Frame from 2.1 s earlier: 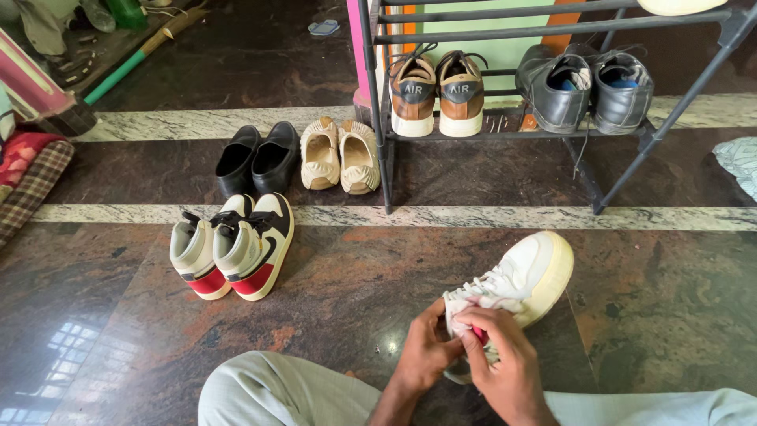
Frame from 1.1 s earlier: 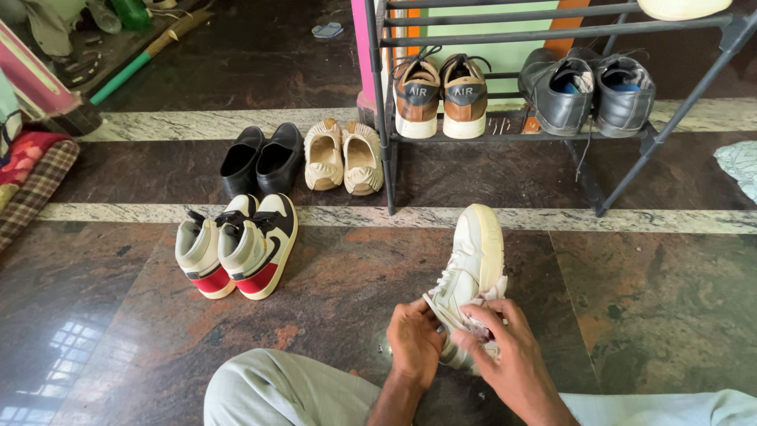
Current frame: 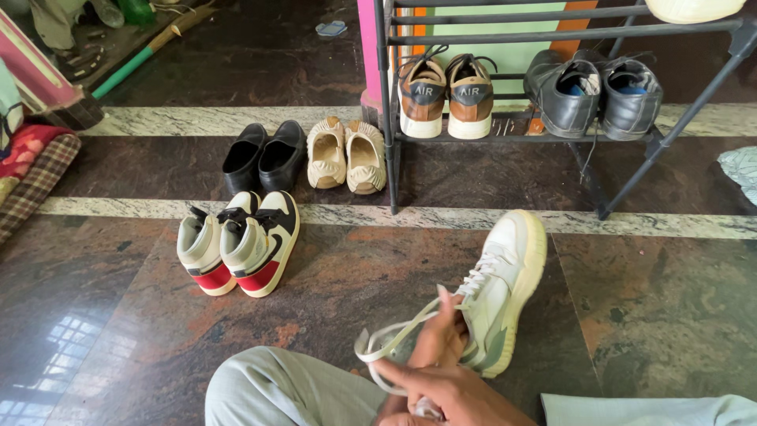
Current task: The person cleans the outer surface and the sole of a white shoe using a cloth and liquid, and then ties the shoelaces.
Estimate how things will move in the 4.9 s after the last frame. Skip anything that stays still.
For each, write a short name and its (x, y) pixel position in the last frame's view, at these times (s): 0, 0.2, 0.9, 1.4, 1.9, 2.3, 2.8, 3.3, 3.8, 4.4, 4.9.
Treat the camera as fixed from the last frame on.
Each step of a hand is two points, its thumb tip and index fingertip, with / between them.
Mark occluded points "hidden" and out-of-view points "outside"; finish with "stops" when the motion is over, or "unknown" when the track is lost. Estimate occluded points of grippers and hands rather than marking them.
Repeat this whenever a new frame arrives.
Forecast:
white lace-up sneaker: (499, 293) (492, 290) (496, 326) (467, 301) (470, 294) (496, 304) (480, 295) (483, 306) (486, 315) (480, 308) (476, 310)
small pink and white cloth: (428, 408) (430, 398) (528, 300) (477, 340) (468, 342) (516, 290) (493, 315) (505, 318) (537, 294) (492, 324) (498, 319)
left hand: (440, 299)/(465, 296) (457, 342)/(454, 308) (468, 316)/(479, 325) (439, 302)/(454, 301) (425, 292)/(446, 306) (471, 320)/(482, 312) (465, 334)/(468, 308) (472, 334)/(466, 313) (473, 324)/(470, 306) (455, 307)/(455, 298) (453, 311)/(451, 304)
right hand: (398, 413)/(382, 358) (409, 402)/(400, 380) (544, 310)/(547, 285) (472, 348)/(468, 328) (471, 342)/(468, 324) (514, 293)/(513, 271) (503, 315)/(499, 297) (506, 322)/(506, 304) (543, 297)/(542, 281) (500, 335)/(492, 315) (482, 319)/(488, 305)

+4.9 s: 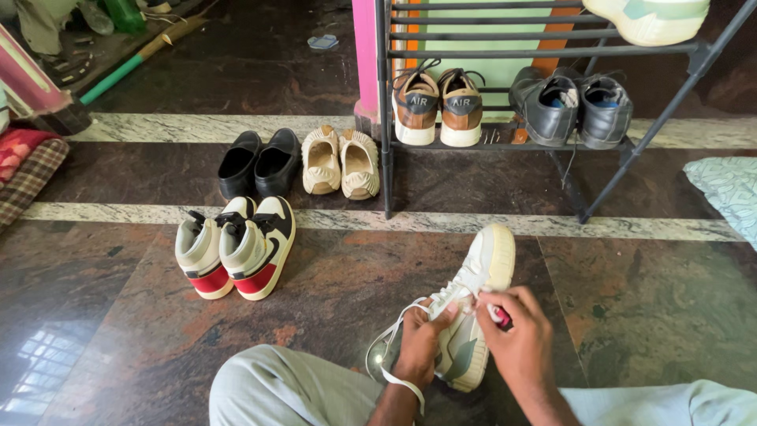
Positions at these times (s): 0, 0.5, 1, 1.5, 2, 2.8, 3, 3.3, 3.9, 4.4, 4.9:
white lace-up sneaker: (473, 304) (473, 295) (479, 299) (484, 303) (469, 298) (446, 296) (442, 297) (451, 300) (453, 306) (453, 312) (455, 314)
small pink and white cloth: (494, 310) (489, 321) (507, 279) (517, 236) (487, 298) (456, 356) (461, 349) (486, 315) (483, 351) (483, 331) (494, 332)
left hand: (452, 305)/(449, 299) (458, 303)/(458, 295) (469, 310)/(470, 297) (474, 313)/(472, 300) (450, 303)/(455, 296) (426, 298)/(432, 299) (421, 302)/(421, 313) (432, 299)/(441, 297) (446, 305)/(445, 297) (446, 307)/(446, 304) (446, 308)/(444, 306)
right hand: (479, 310)/(485, 297) (474, 316)/(486, 309) (494, 275)/(507, 268) (505, 229)/(514, 225) (479, 292)/(484, 285) (451, 355)/(453, 347) (457, 353)/(456, 341) (486, 314)/(483, 303) (484, 351)/(483, 344) (483, 337)/(480, 318) (495, 330)/(495, 319)

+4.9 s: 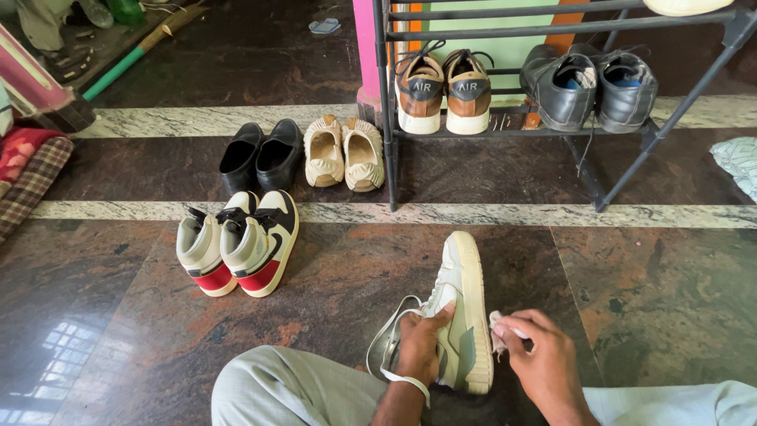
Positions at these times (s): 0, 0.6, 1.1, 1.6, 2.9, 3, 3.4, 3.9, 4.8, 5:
small pink and white cloth: (502, 333) (500, 338) (504, 334) (500, 338) (492, 355) (501, 354) (489, 361) (496, 362) (518, 366) (508, 363)
right hand: (502, 331)/(503, 318) (500, 332)/(501, 322) (507, 327)/(507, 318) (501, 332)/(501, 322) (485, 351)/(483, 338) (494, 349)/(491, 333) (481, 356)/(477, 345) (486, 359)/(486, 349) (514, 363)/(512, 356) (501, 361)/(497, 349)

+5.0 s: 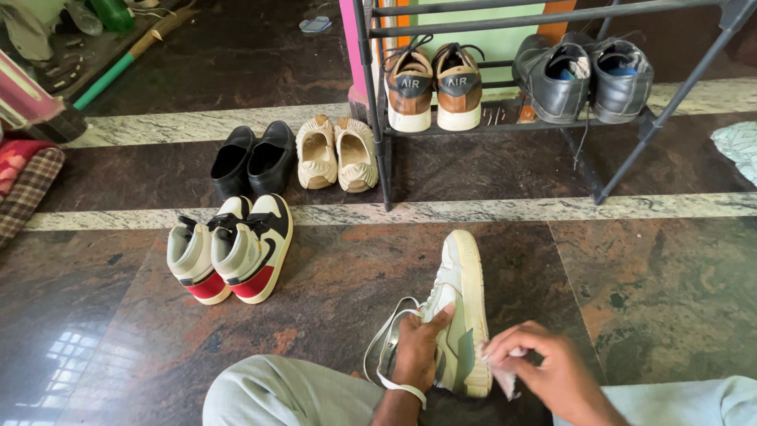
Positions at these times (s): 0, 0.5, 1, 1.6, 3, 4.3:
white lace-up sneaker: (459, 314) (458, 313) (458, 312) (457, 312) (502, 341) (463, 314)
small pink and white cloth: (504, 367) (505, 360) (509, 368) (507, 382) (538, 322) (485, 369)
left hand: (450, 306)/(448, 306) (450, 308)/(453, 308) (449, 308)/(454, 309) (448, 308)/(453, 308) (497, 335)/(480, 327) (448, 304)/(449, 307)
right hand: (497, 365)/(492, 353) (509, 356)/(507, 357) (515, 367)/(502, 358) (507, 379)/(505, 376) (541, 325)/(538, 301) (487, 369)/(477, 357)

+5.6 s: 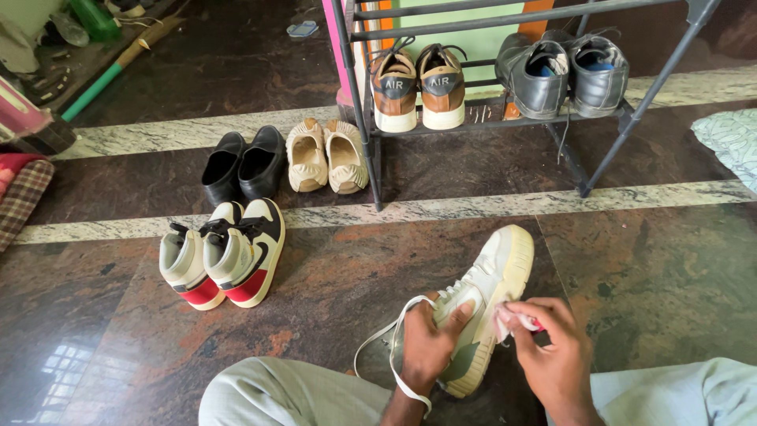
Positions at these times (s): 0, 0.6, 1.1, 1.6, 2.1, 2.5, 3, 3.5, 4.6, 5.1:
white lace-up sneaker: (483, 310) (489, 319) (485, 313) (492, 314) (494, 318) (487, 314) (491, 319) (490, 320) (478, 313) (439, 293)
small pink and white cloth: (512, 321) (557, 304) (517, 324) (541, 318) (562, 314) (523, 324) (550, 314) (556, 309) (509, 324) (458, 361)
left hand: (469, 307)/(458, 309) (474, 320)/(451, 321) (472, 315)/(448, 309) (478, 323)/(463, 315) (482, 328)/(461, 319) (477, 317)/(459, 314) (480, 321)/(460, 320) (481, 323)/(463, 321) (467, 310)/(451, 315) (420, 292)/(425, 294)
right hand: (509, 316)/(513, 305) (551, 301)/(561, 289) (510, 319)/(515, 306) (532, 314)/(540, 303) (555, 305)/(562, 301) (517, 318)/(525, 312) (541, 310)/(549, 302) (550, 301)/(558, 296) (505, 320)/(511, 310) (448, 360)/(448, 346)

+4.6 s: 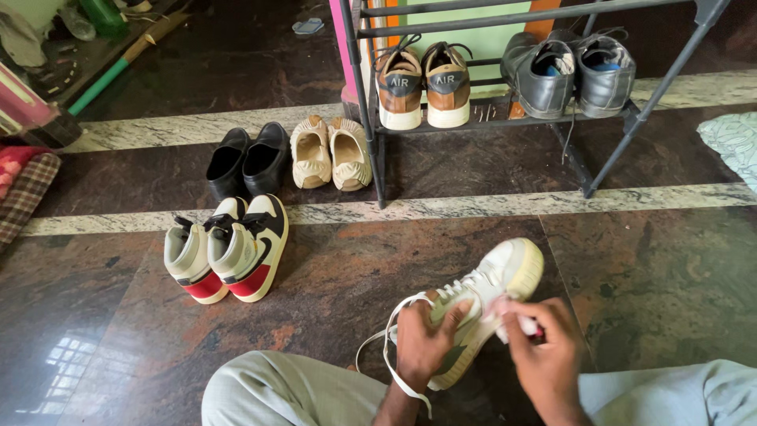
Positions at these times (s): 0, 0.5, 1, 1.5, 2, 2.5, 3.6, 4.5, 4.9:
white lace-up sneaker: (480, 309) (442, 289) (421, 291) (464, 306) (458, 305) (433, 289) (459, 301) (480, 319) (453, 299)
small pink and white cloth: (511, 321) (460, 356) (457, 356) (492, 329) (486, 327) (476, 335) (493, 335) (523, 308) (487, 336)
left hand: (470, 306)/(453, 311) (423, 288)/(427, 289) (395, 285)/(408, 286) (442, 292)/(451, 295) (440, 292)/(446, 293) (414, 286)/(421, 282) (444, 294)/(449, 294) (466, 306)/(459, 304) (438, 295)/(440, 295)
right hand: (507, 316)/(514, 307) (450, 355)/(450, 342) (452, 357)/(451, 340) (484, 322)/(492, 312) (481, 323)/(488, 313) (470, 336)/(473, 323) (478, 330)/(481, 320) (517, 300)/(527, 288) (475, 330)/(472, 325)

